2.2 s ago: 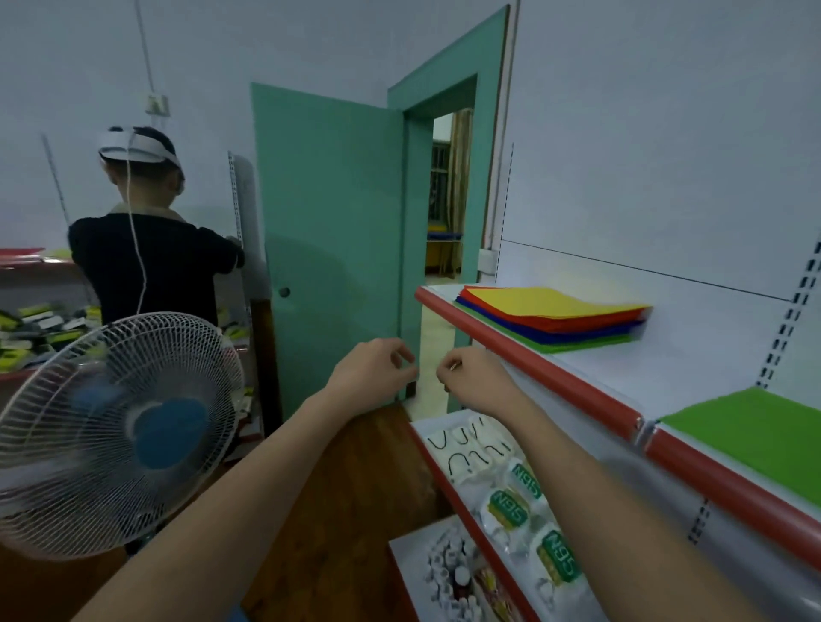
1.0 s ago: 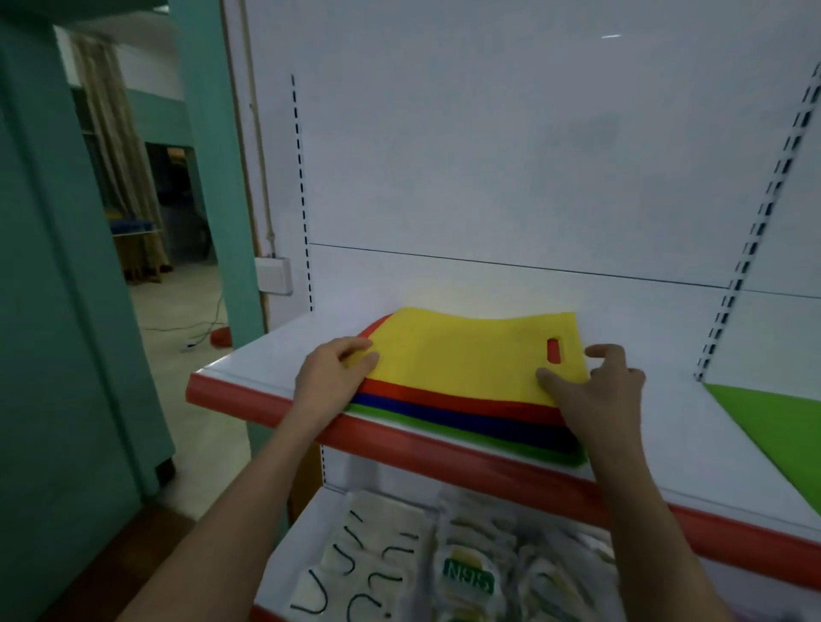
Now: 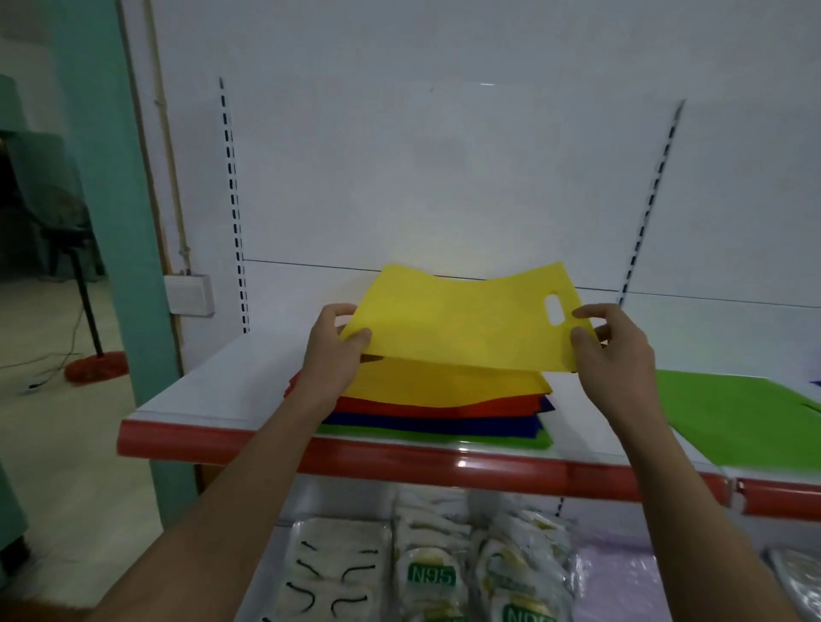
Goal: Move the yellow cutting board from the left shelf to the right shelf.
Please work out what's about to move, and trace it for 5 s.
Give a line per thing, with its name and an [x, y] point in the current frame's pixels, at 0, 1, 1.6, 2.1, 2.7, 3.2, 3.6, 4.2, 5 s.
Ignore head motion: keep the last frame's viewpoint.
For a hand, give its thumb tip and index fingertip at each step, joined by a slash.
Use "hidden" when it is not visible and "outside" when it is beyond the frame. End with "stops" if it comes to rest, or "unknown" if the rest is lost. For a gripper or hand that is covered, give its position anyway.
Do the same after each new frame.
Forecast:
yellow flat sheet with handle slot: [467, 321] outside outside outside outside outside outside outside outside
left hand: [364, 328]/[360, 308] outside outside outside outside outside outside outside unknown
right hand: [584, 329]/[574, 316] outside unknown

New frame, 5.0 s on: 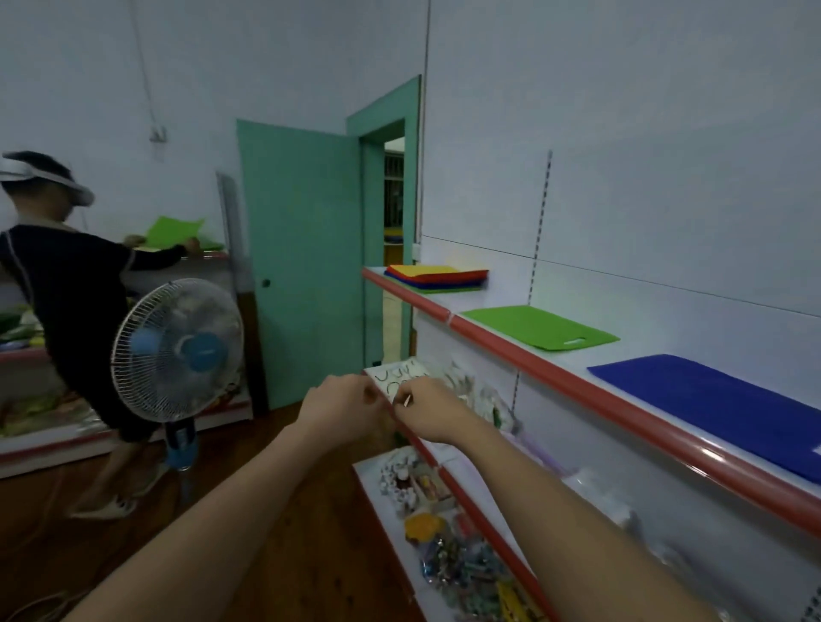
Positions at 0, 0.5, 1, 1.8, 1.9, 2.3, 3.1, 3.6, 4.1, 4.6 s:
yellow flat sheet with handle slot: [430, 269] [430, 269] [430, 269] [430, 269] [430, 269] [419, 267] [418, 250] [421, 263] [425, 298] [458, 399]
left hand: [385, 394]/[376, 401] [349, 324]/[346, 326] [341, 287]/[341, 289] [378, 261]/[381, 261] [382, 260]/[384, 260] [400, 259]/[404, 258] [404, 256]/[404, 253] [406, 265]/[415, 253] [414, 296]/[432, 282] [447, 369]/[480, 353]
right hand: [399, 406]/[400, 418] [360, 324]/[361, 331] [351, 288]/[352, 295] [419, 260]/[419, 258] [428, 262]/[429, 259] [433, 270]/[443, 269] [425, 258]/[426, 254] [412, 274]/[425, 265] [385, 318]/[405, 308] [345, 458]/[375, 459]

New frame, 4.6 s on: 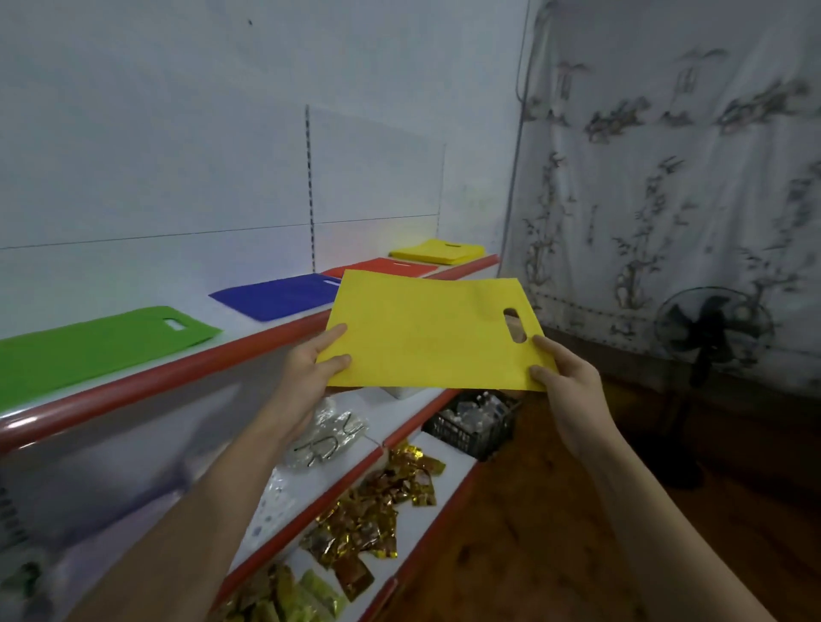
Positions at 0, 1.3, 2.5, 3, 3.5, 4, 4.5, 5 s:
yellow flat sheet with handle slot: [430, 332] [483, 256] [438, 254] stops
left hand: [348, 361]/[343, 326] [474, 262]/[460, 251] [455, 247]/[436, 245] [464, 267]/[459, 273] [471, 333]/[462, 340] [375, 401]/[355, 416] outside unknown
right hand: [536, 363]/[537, 334] [540, 259]/[535, 250] [466, 232]/[462, 232] [460, 264]/[461, 271] [454, 324]/[451, 332] [358, 398]/[355, 413] outside outside

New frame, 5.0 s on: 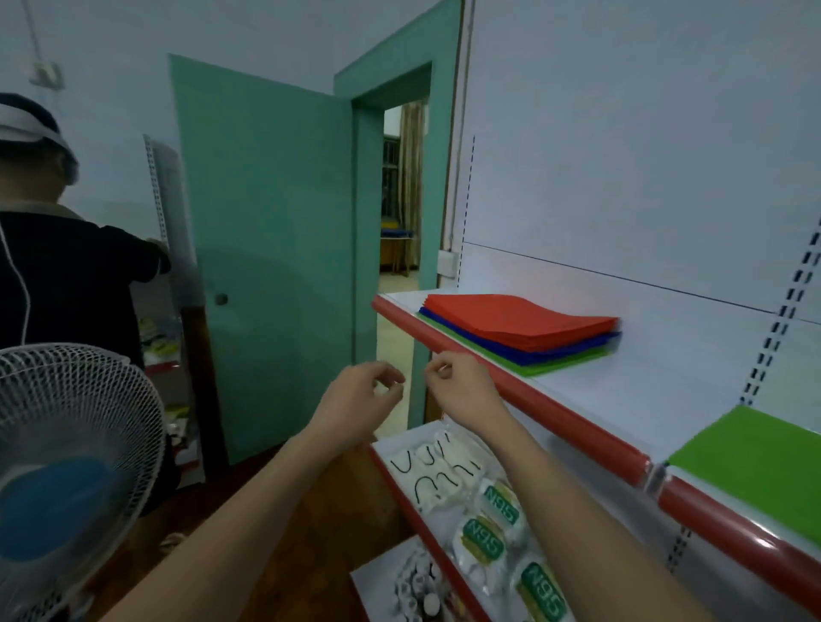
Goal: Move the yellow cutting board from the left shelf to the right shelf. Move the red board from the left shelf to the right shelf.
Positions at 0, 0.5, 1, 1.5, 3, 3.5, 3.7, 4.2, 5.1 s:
red flat sheet with handle slot: [513, 315] [513, 315] [520, 326] [537, 334] outside hidden hidden hidden hidden
left hand: [402, 381]/[407, 377] [403, 308]/[410, 307] [452, 293]/[454, 292] [458, 300]/[459, 298] [782, 515]/outside unknown
right hand: [431, 371]/[423, 378] [500, 296]/[496, 291] [535, 324]/[555, 320] [553, 334]/[562, 323] unknown

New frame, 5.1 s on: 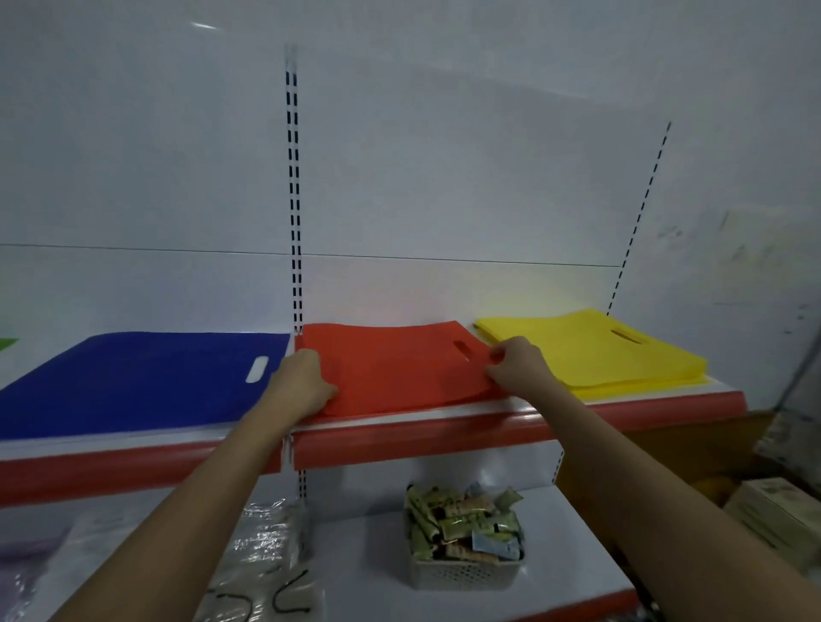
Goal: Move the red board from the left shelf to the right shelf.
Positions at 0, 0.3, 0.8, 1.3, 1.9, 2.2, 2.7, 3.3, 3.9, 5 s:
left hand: [335, 385]/[323, 379] [338, 365]/[319, 355] [203, 439]/[202, 426] unknown
right hand: [491, 370]/[487, 367] [473, 336]/[475, 335] [326, 414]/[325, 435] outside unknown

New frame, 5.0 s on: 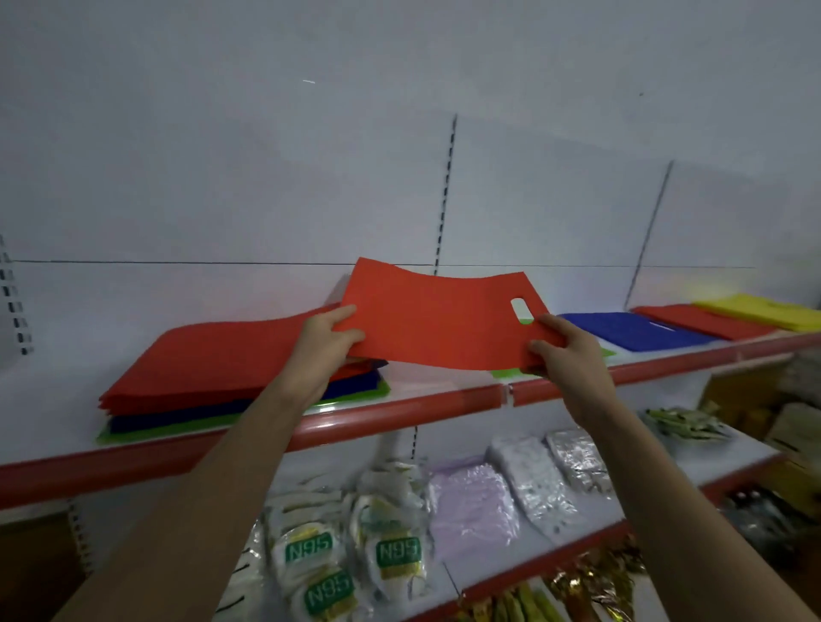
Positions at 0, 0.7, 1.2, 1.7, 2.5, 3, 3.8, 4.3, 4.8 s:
red flat sheet with handle slot: [439, 321] [733, 376] [787, 352] [758, 321] [700, 323] [692, 321] [692, 321] hidden hidden
left hand: [361, 335]/[354, 307] [667, 388]/[642, 354] [741, 360]/[711, 338] [742, 326]/[713, 308] [711, 330]/[702, 327] [726, 317]/[707, 309] [818, 379]/[817, 388] outside/[807, 548] [533, 523]/[513, 539]
right hand: [533, 344]/[538, 314] outside outside outside [763, 322]/[750, 321] [752, 313]/[744, 313] [818, 381]/[808, 387] [800, 531]/[776, 533] [520, 498]/[524, 508]

